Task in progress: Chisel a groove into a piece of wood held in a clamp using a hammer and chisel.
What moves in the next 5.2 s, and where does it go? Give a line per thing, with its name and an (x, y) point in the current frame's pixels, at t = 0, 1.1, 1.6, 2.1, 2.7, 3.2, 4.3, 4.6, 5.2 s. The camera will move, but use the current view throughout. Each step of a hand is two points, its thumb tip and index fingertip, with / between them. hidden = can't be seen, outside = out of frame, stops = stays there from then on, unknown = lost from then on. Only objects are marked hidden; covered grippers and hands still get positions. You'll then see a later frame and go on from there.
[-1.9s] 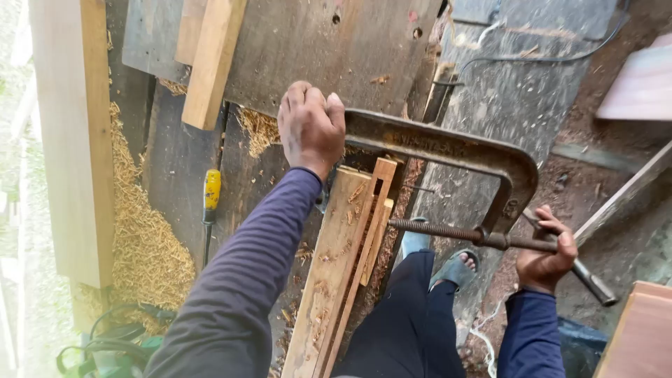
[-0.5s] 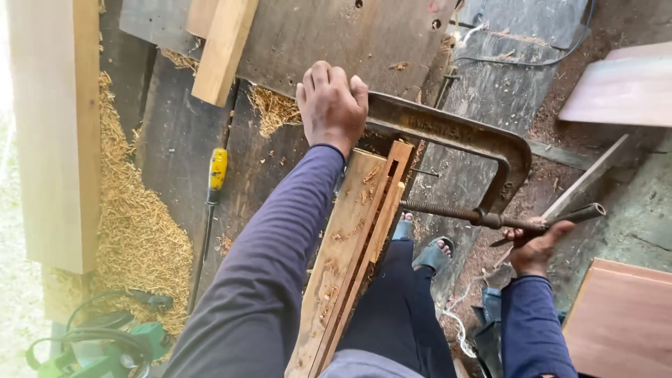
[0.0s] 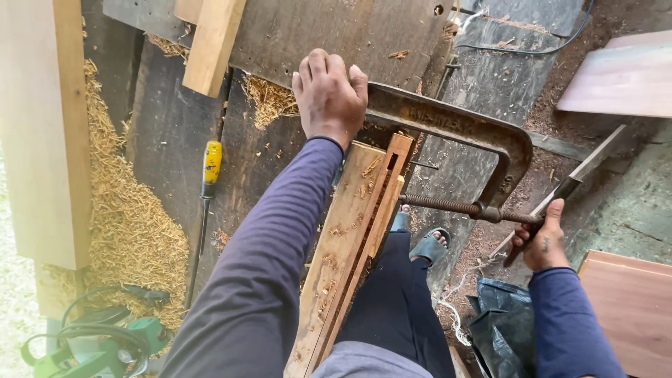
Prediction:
large rusty C-clamp: (470, 132) (475, 124) (472, 126) (476, 129) (470, 181) stops
claw hammer: hidden hidden hidden hidden (252, 358) (252, 358) (317, 321) (319, 319) (314, 308)
yellow-handled narrow chisel: (209, 189) (209, 189) (209, 189) (209, 189) (209, 189) (209, 189) (209, 189) (208, 120) outside
left hand: (353, 68)/(339, 71) (358, 67)/(343, 73) (363, 71)/(350, 77) (372, 68)/(361, 78) (269, 175)/(245, 165) (290, 227)/(285, 212) (336, 355)/(327, 352) (344, 343)/(326, 341) (330, 336)/(321, 336)
right hand: (570, 201)/(529, 225) (535, 220)/(555, 211) (534, 232)/(535, 222) (531, 216)/(541, 210) (511, 281)/(524, 257) (471, 313)/(474, 285) (224, 183)/(215, 178) (228, 119)/(227, 101) (297, 338)/(286, 319)

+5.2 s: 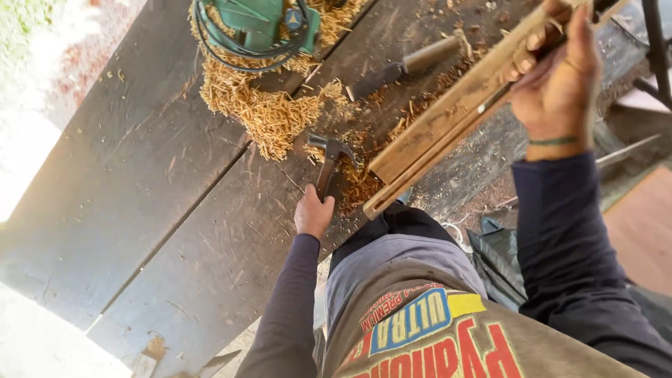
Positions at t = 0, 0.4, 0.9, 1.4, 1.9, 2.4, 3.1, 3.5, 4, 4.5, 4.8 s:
claw hammer: (328, 168) (322, 170) (327, 168) (290, 239) (316, 283) (324, 291) (316, 290) (316, 282) (312, 290) (324, 278) (328, 274)
yellow-handled narrow chisel: (546, 44) (586, 100) (445, 152) (322, 249) (316, 249) (308, 243) (303, 249) (302, 252) (288, 216) (313, 149) (313, 149)
wide wooden-handled chisel: (403, 68) (403, 68) (403, 68) (403, 68) (403, 68) (403, 68) (403, 68) (403, 68) (403, 68) (403, 68) (385, 32)
left hand: (330, 196)/(315, 193) (324, 199)/(309, 194) (328, 199)/(316, 196) (306, 261)/(302, 267) (343, 298)/(342, 307) (348, 308)/(347, 320) (339, 307)/(341, 313) (341, 299)/(343, 302) (334, 297)/(336, 300) (348, 291)/(350, 295) (352, 289)/(355, 293)
right hand: (589, 17)/(552, 21) (622, 90)/(572, 92) (434, 132)/(442, 112) (324, 260)/(323, 241) (320, 268)/(308, 247) (315, 262)/(308, 242) (312, 259)/(309, 239) (311, 265)/(305, 244) (304, 222)/(299, 203) (404, 19)/(402, 51) outside/(409, 18)

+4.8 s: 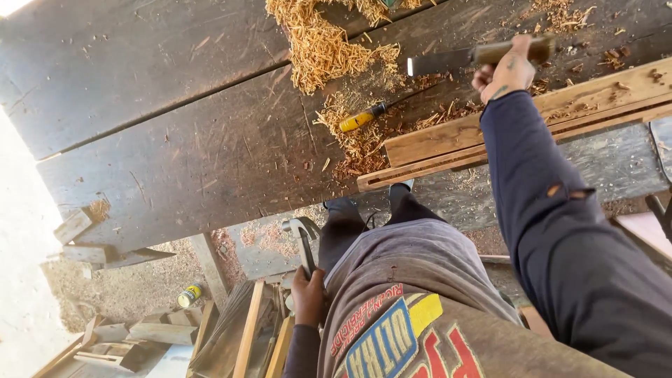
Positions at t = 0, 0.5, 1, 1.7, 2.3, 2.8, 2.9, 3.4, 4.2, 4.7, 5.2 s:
claw hammer: (304, 246) (296, 244) (286, 195) (283, 175) (289, 170) (329, 168) (340, 168) (423, 234) (417, 199) (410, 193) (427, 213)
wide wooden-handled chisel: (478, 57) (532, 138) (509, 192) (454, 201) (443, 199) (443, 204) (440, 208) (444, 212) (480, 218) (463, 218) (451, 226)
left hand: (320, 270)/(320, 275) (306, 269)/(302, 276) (287, 224)/(279, 225) (280, 200)/(271, 199) (283, 197)/(273, 193) (311, 196)/(301, 191) (322, 195)/(315, 184) (369, 234)/(379, 212) (365, 218)/(364, 194) (363, 212)/(362, 187) (379, 219)/(378, 197)
right hand: (525, 34)/(499, 58) (573, 103)/(582, 98) (482, 179)/(497, 181) (426, 191)/(441, 187) (416, 191)/(429, 185) (415, 196)/(427, 192) (414, 200)/(424, 197) (415, 209)/(428, 203) (443, 205)/(464, 194) (427, 206)/(446, 189) (421, 202)/(432, 194)

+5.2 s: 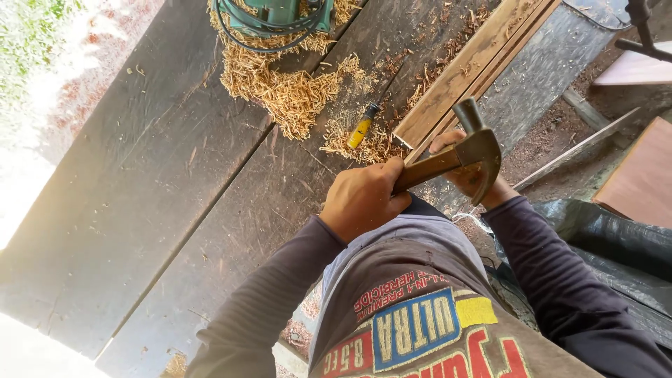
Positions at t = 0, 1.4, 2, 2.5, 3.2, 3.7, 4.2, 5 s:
claw hammer: (443, 163) (429, 152) (425, 152) (402, 145) (463, 156) (466, 156) (453, 160) (442, 157)
wide wooden-handled chisel: (470, 168) (488, 136) (478, 137) (447, 110) (475, 168) (462, 150) (469, 168) (477, 148)
left hand: (408, 195)/(394, 177) (399, 194)/(385, 177) (397, 192)/(381, 175) (380, 184)/(363, 177) (420, 193)/(407, 178) (423, 195)/(409, 178) (413, 196)/(402, 179) (407, 196)/(391, 178)
right hand: (432, 165)/(436, 152) (457, 158)/(463, 126) (444, 161)/(447, 141) (436, 127)/(431, 113) (448, 164)/(446, 154) (449, 161)/(446, 152) (457, 145)/(447, 145) (446, 157)/(448, 144)

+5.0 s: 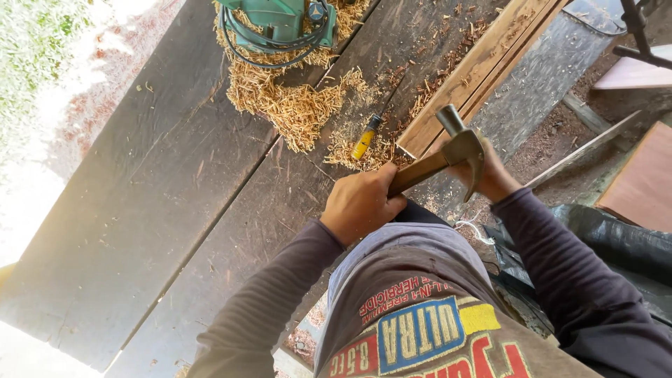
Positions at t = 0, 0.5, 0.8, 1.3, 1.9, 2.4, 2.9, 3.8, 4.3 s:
claw hammer: (436, 162) (424, 156) (438, 156) (430, 145) (447, 159) (424, 136) (451, 138) (468, 131) (464, 125)
wide wooden-handled chisel: (472, 150) (470, 138) (462, 162) (480, 127) (474, 155) (488, 118) (474, 145) (485, 139) (493, 124)
left hand: (403, 201)/(387, 184) (400, 195)/(382, 181) (406, 193)/(393, 177) (406, 187)/(392, 172) (418, 187)/(406, 172) (404, 176)/(387, 164) (423, 178)/(407, 164) (434, 171)/(419, 154) (433, 165)/(419, 146)
right hand: (442, 160)/(444, 147) (440, 161)/(442, 143) (438, 170)/(439, 148) (449, 148)/(453, 140) (445, 170)/(447, 153) (456, 133)/(463, 120) (450, 153)/(453, 139) (459, 147)/(460, 136) (465, 137)/(468, 127)

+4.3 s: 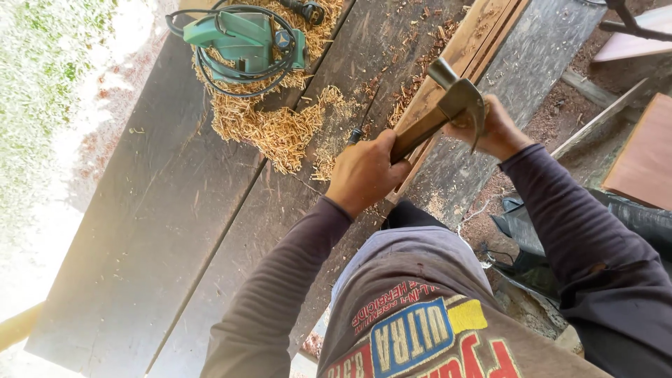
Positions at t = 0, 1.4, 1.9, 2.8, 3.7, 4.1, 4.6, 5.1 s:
claw hammer: (433, 122) (455, 108) (454, 103) (466, 106) (472, 104) (481, 78) (482, 92) (486, 67)
wide wooden-handled chisel: (471, 113) (471, 126) (489, 111) (493, 115) (494, 122) (495, 102) (500, 109) (503, 90)
left hand: (408, 165)/(393, 148) (424, 154)/(411, 139) (426, 152)/(412, 140) (434, 151)/(419, 135) (438, 138)/(425, 126) (447, 126)/(438, 108) (444, 128)/(430, 116) (450, 116)/(436, 101)
right hand: (446, 130)/(448, 120) (446, 142)/(446, 124) (465, 126)/(467, 111) (467, 124)/(468, 113) (462, 126)/(466, 117) (467, 117)/(469, 105) (468, 117)/(469, 96) (476, 104)/(475, 88)

